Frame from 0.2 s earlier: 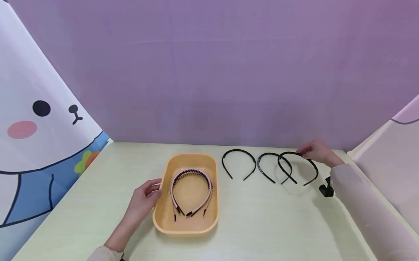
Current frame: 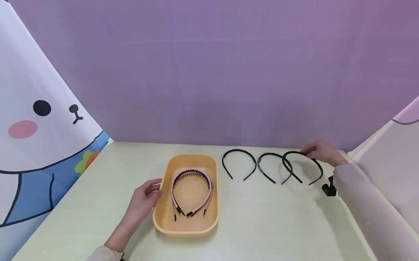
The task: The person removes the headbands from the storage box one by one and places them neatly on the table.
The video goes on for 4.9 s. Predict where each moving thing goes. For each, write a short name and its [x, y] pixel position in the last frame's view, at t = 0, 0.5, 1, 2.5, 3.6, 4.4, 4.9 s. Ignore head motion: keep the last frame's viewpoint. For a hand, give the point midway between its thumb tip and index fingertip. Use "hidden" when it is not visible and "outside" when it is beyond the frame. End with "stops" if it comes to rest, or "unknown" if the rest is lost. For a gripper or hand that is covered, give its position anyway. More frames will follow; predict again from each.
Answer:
black headband: [302, 166] [310, 165] [314, 165] [312, 170] stops
right hand: [304, 154] [311, 154] [315, 155] [314, 159] [318, 158] [311, 156] [304, 157]

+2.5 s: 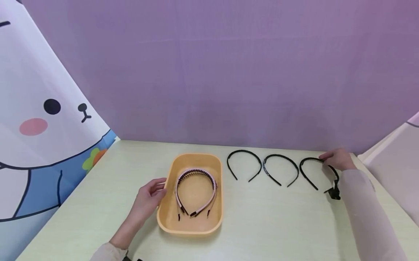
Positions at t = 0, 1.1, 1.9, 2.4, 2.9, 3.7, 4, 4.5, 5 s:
right hand: [322, 161] [325, 160] [318, 158] [311, 159] [302, 163] [287, 169] [278, 170] [262, 168] [247, 168]

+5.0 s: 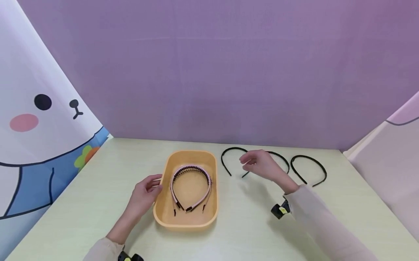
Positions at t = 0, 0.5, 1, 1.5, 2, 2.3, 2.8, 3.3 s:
right hand: [241, 165] [225, 163] [211, 161] [201, 162] [195, 162] [193, 164] stops

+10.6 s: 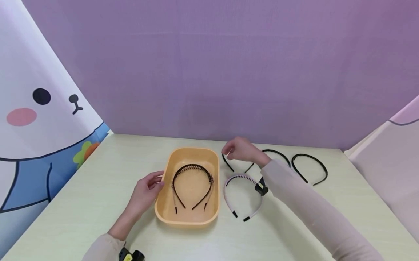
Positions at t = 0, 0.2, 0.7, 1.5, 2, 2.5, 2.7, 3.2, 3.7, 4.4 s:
right hand: [224, 156] [220, 156] [209, 156] [197, 159] [193, 163] [192, 167] [191, 167] [191, 165] [192, 162] [195, 159]

